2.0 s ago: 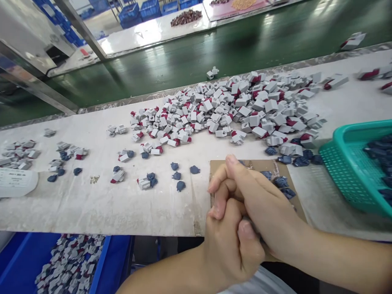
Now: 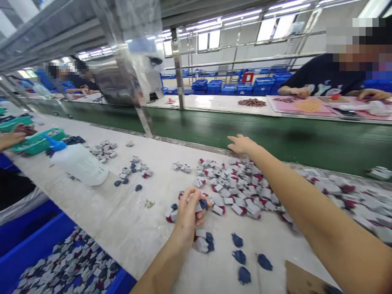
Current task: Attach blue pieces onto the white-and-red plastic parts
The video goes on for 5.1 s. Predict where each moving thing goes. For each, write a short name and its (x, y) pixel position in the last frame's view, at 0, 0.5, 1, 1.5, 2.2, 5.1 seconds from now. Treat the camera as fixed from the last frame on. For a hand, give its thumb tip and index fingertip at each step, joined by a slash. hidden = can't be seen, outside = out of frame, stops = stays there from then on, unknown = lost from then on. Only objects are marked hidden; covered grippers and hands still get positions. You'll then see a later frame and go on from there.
white plastic part with blue cap: (200, 206) (187, 202) (245, 278) outside hidden hidden
white-and-red plastic part: (270, 168) (260, 176) (299, 247) hidden hidden (277, 229)
white-and-red plastic part: (380, 173) (380, 173) (380, 173) (380, 173) (380, 173) (233, 143)
left hand: (204, 187)/(200, 196) (181, 185)/(189, 192) (233, 242)/(240, 265) outside outside (239, 143)/(234, 142)
right hand: (227, 145)/(229, 141) (248, 179)/(248, 170) (281, 248)/(261, 225) (317, 201)/(299, 273) (332, 225)/(321, 290) unknown

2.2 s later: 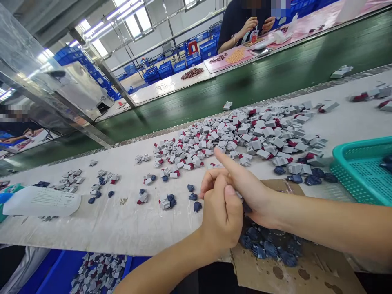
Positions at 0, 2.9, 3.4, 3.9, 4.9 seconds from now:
white-and-red plastic part: (228, 105) (180, 121) (184, 136) (226, 218) (232, 233)
dark blue plastic piece: hidden hidden hidden (318, 235) (270, 224)
left hand: (228, 181)/(237, 191) (182, 118)/(179, 120) (191, 135)/(183, 138) (231, 224)/(230, 222) (238, 243)/(235, 234)

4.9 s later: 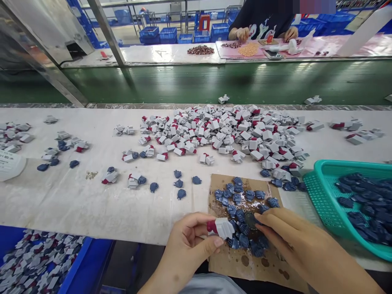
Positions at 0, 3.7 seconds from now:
white-and-red plastic part: (222, 228) (216, 214)
left hand: (225, 237)/(220, 226) (233, 221)/(214, 212)

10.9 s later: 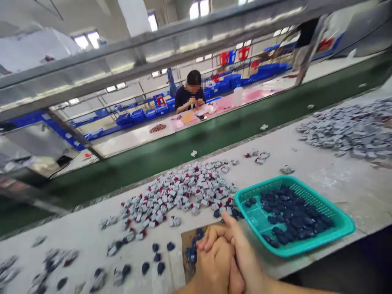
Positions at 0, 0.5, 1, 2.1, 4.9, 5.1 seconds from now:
white-and-red plastic part: hidden (185, 228) (178, 232) (153, 248) hidden hidden
dark blue plastic piece: hidden hidden (184, 229) (159, 246) hidden hidden
white-and-red plastic part: (194, 154) (194, 154) (194, 154) (194, 154) (159, 293) (156, 293)
left hand: (233, 248)/(237, 261) (175, 220)/(188, 234) (177, 214)/(188, 219) (154, 226)/(158, 240) (162, 290)/outside (159, 287)/(158, 293)
right hand: (220, 212)/(212, 254) (199, 202)/(193, 215) (190, 208)/(194, 220) unknown

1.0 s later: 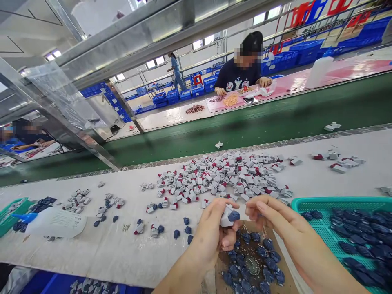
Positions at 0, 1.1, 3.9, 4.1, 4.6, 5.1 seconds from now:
white-and-red plastic part: (227, 216) (193, 220) hidden hidden hidden hidden
dark blue plastic piece: (234, 216) (199, 220) hidden hidden hidden hidden
white-and-red plastic part: (219, 145) (219, 145) (183, 252) (179, 251) (207, 272) (219, 284)
dark blue plastic piece: hidden hidden hidden (250, 263) (258, 266) (248, 288)
left hand: (231, 199)/(236, 207) (195, 201)/(197, 214) (194, 255)/(191, 257) (192, 251)/(189, 254) (228, 285)/(222, 270) outside/(236, 287)

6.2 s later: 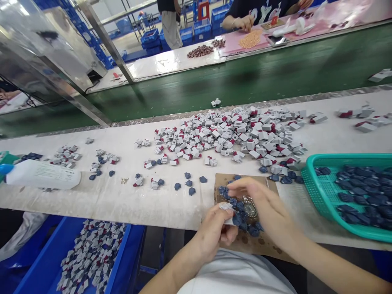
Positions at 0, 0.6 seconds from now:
white-and-red plastic part: (226, 212) (203, 193)
dark blue plastic piece: (237, 219) (207, 191)
left hand: (234, 207)/(231, 216) (204, 178)/(210, 196)
right hand: (241, 178)/(224, 191) (205, 148)/(184, 176)

